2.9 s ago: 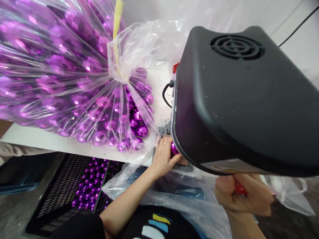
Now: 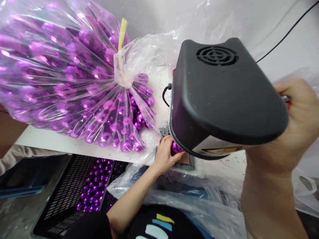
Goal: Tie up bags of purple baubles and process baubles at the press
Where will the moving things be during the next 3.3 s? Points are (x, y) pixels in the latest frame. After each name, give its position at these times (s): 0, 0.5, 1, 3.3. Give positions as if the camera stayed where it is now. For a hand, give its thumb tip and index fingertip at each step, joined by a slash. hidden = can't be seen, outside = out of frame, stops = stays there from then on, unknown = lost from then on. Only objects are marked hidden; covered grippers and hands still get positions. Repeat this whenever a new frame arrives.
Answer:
red-handled press lever: (287, 102) (256, 148) (237, 177) (285, 102)
left hand: (183, 154)/(178, 140) (183, 153)/(181, 140) (182, 152)/(180, 140) (160, 140)/(161, 132)

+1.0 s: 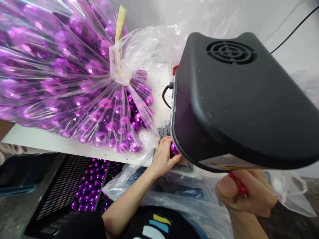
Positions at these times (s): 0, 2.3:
red-handled press lever: (239, 185) (301, 108)
left hand: (181, 154)/(179, 141) (158, 142)/(159, 133)
right hand: (220, 171)/(224, 178) (263, 101)/(253, 100)

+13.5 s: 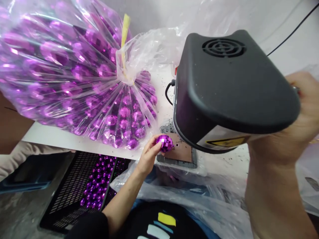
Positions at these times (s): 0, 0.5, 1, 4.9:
purple faceted bauble: (165, 143) (175, 144) (178, 145) hidden
left hand: (161, 142)/(164, 136) (179, 150)/(178, 136) (185, 150)/(182, 139) (153, 141)/(152, 128)

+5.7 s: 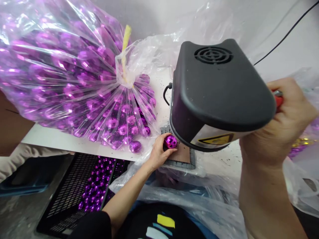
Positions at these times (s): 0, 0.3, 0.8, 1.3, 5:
purple faceted bauble: (170, 142) (173, 144) (176, 144) (178, 147) hidden
purple faceted bauble: (146, 131) (146, 131) (146, 131) (146, 131) (167, 146)
left hand: (175, 148)/(173, 135) (176, 150)/(175, 137) (182, 149)/(179, 140) (185, 150)/(182, 140) (170, 152)/(166, 139)

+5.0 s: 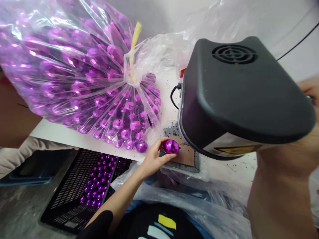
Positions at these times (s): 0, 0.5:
purple faceted bauble: (171, 147) (180, 146)
left hand: (175, 154)/(171, 140) (187, 155)/(183, 141)
right hand: (278, 91)/(265, 98) (271, 90)/(263, 100)

